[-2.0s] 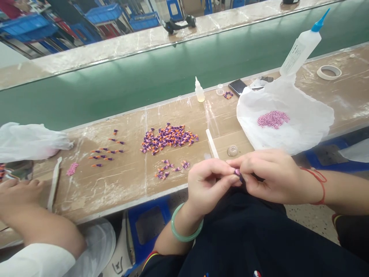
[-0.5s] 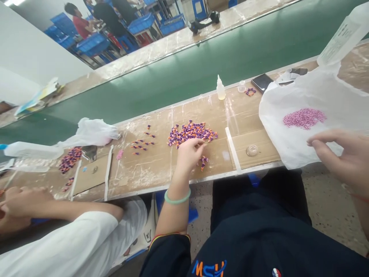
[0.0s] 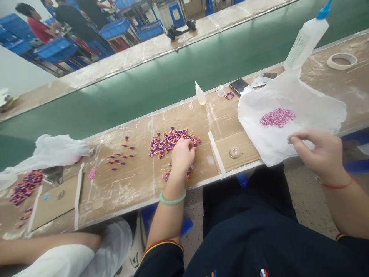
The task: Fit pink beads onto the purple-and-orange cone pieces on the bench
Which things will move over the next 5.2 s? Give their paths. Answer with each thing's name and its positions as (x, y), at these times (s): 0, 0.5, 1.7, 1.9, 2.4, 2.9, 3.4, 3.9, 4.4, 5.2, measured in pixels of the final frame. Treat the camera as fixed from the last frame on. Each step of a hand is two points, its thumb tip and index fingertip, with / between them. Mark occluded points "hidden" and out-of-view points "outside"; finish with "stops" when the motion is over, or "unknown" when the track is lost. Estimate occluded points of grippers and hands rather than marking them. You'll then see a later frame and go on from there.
purple-and-orange cone piece: hidden (198, 152) (261, 166) (259, 166) (258, 168) (257, 169) (256, 174) (254, 176) (230, 170) (222, 172)
small pink bead: hidden hidden (265, 164) (263, 164) (262, 168) (260, 170) (258, 175) (256, 177) hidden hidden
left hand: (192, 147)/(194, 149) (198, 153)/(196, 154) (264, 167)/(264, 172) (264, 165)/(261, 173) (257, 167)/(255, 176) (259, 170)/(253, 178) (260, 175)/(251, 184) (252, 178)/(250, 189) (232, 171)/(230, 172) (223, 174)/(222, 174)
right hand: (293, 139)/(290, 142) (272, 146)/(271, 148) (268, 163)/(271, 172) (266, 163)/(268, 171) (268, 169)/(266, 174) (265, 173)/(267, 182) (266, 180)/(263, 187) (258, 180)/(262, 186) (253, 172)/(258, 179) (239, 151)/(243, 153)

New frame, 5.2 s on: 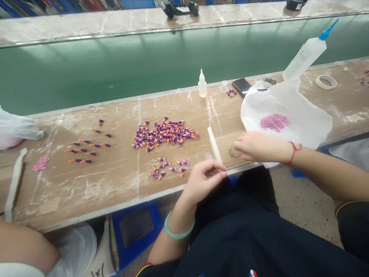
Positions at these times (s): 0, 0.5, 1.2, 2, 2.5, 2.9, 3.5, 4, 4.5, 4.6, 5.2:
purple-and-orange cone piece: (227, 171) (233, 171) (254, 185) (260, 186) (259, 185) (259, 184) (246, 171) hidden hidden hidden hidden
purple-and-orange cone piece: hidden hidden hidden hidden hidden hidden hidden (181, 143) (186, 139) (187, 143) (211, 163)
small pink bead: hidden (236, 169) (256, 183) (263, 185) (262, 185) (260, 184) (248, 170) hidden hidden hidden hidden
left hand: (227, 173)/(225, 174) (236, 176)/(233, 171) (253, 194)/(255, 188) (258, 194)/(260, 190) (261, 192)/(258, 189) (259, 190)/(258, 188) (249, 176)/(244, 175) (156, 149)/(156, 150) (185, 142)/(182, 141) (189, 144)/(184, 143) (212, 164)/(209, 166)
right hand: (242, 151)/(245, 153) (243, 166)/(250, 171) (263, 185)/(270, 193) (271, 188)/(275, 202) (269, 186)/(274, 200) (268, 184)/(271, 198) (254, 173)/(256, 181) (278, 142)/(269, 143) (289, 134)/(286, 135) (284, 133)/(282, 134) (277, 131)/(278, 133)

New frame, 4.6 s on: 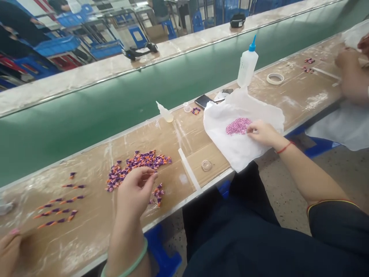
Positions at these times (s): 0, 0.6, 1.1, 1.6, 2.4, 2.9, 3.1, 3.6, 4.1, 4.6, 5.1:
purple-and-orange cone piece: (156, 173) (176, 188) (178, 189) (182, 190) (216, 182) (208, 183) (205, 184) (201, 187) (185, 185) (191, 190) (188, 187)
small pink bead: hidden hidden hidden (243, 141) (218, 183) (211, 183) (207, 183) (204, 185) (199, 181) hidden hidden
left hand: (156, 174)/(154, 174) (175, 189)/(175, 192) (178, 190)/(175, 195) (178, 192)/(179, 190) (213, 185)/(216, 190) (208, 183)/(206, 190) (207, 185)/(204, 191) (204, 188)/(200, 195) (185, 184)/(187, 183) (192, 192)/(193, 191) (187, 188)/(189, 187)
right hand: (249, 134)/(248, 136) (244, 133)/(245, 135) (241, 130)/(245, 128) (244, 141)/(241, 132) (222, 182)/(225, 187) (212, 183)/(212, 187) (209, 185)/(212, 190) (207, 187)/(210, 192) (204, 179)/(206, 184) (208, 164)/(214, 166) (205, 165)/(210, 167)

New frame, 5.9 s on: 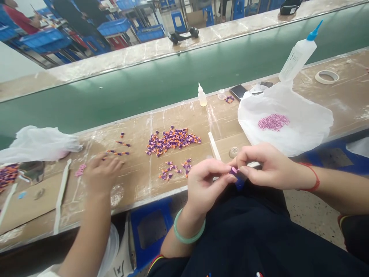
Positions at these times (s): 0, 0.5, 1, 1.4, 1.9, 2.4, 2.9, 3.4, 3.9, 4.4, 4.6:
purple-and-orange cone piece: hidden hidden hidden hidden hidden hidden (186, 145) (201, 151) (210, 160) (214, 162) (214, 162)
left hand: (235, 177)/(231, 172) (236, 175)/(232, 173) (235, 174)/(233, 173) (234, 176)/(232, 175) (191, 163)/(192, 165) (178, 150)/(181, 144) (187, 146)/(184, 146) (202, 149)/(199, 152) (210, 160)/(207, 161) (215, 160)/(211, 165) (215, 160)/(212, 165)
right hand: (240, 170)/(244, 176) (241, 171)/(241, 179) (240, 171)/(236, 179) (239, 172)/(234, 179) (246, 158)/(239, 144) (276, 148)/(268, 145) (284, 141)/(277, 139) (284, 130)/(281, 132) (279, 132)/(282, 133) (291, 124)/(295, 128) (294, 129)/(300, 131)

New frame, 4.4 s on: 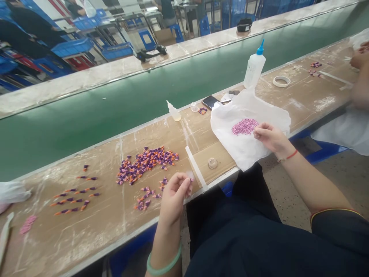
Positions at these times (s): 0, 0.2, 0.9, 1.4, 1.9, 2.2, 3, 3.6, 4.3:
purple-and-orange cone piece: (190, 180) (191, 180) (225, 172) (228, 177) (227, 177) (225, 179) (221, 183) (209, 186) (195, 181)
small pink bead: (255, 129) (254, 135) (239, 164) (229, 178) (227, 181) (225, 181) (223, 181) (220, 181) hidden
left hand: (190, 178)/(189, 183) (191, 178)/(189, 183) (227, 170)/(222, 178) (231, 178)/(229, 182) (226, 177)/(228, 183) (224, 181)/(224, 187) (220, 186)/(219, 194) (213, 179)/(210, 185) (199, 181)/(196, 184)
right hand: (255, 129)/(260, 131) (256, 134)/(263, 134) (239, 164)/(245, 160) (236, 178)/(230, 188) (234, 188)/(228, 193) (235, 182)/(231, 190) (229, 181)/(232, 189) (223, 180)/(229, 188) (217, 166)/(222, 168)

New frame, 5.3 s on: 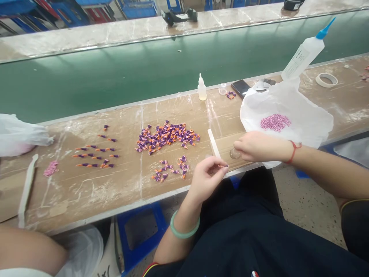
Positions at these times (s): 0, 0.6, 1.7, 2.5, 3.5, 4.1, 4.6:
purple-and-orange cone piece: (226, 165) (225, 163) (246, 177) (243, 176) (252, 183) hidden hidden
small pink bead: hidden hidden (247, 175) (245, 174) (254, 181) hidden hidden
left hand: (227, 168)/(227, 168) (230, 166)/(223, 166) (249, 183)/(243, 181) (248, 181)/(242, 182) (256, 188)/(254, 187) (204, 167)/(205, 170) (116, 155)/(125, 159)
right hand: (242, 150)/(246, 152) (241, 155)/(246, 159) (251, 177)/(253, 185) (250, 176)/(259, 187) (261, 183)/(256, 190) (256, 163)/(247, 160) (279, 147)/(272, 147)

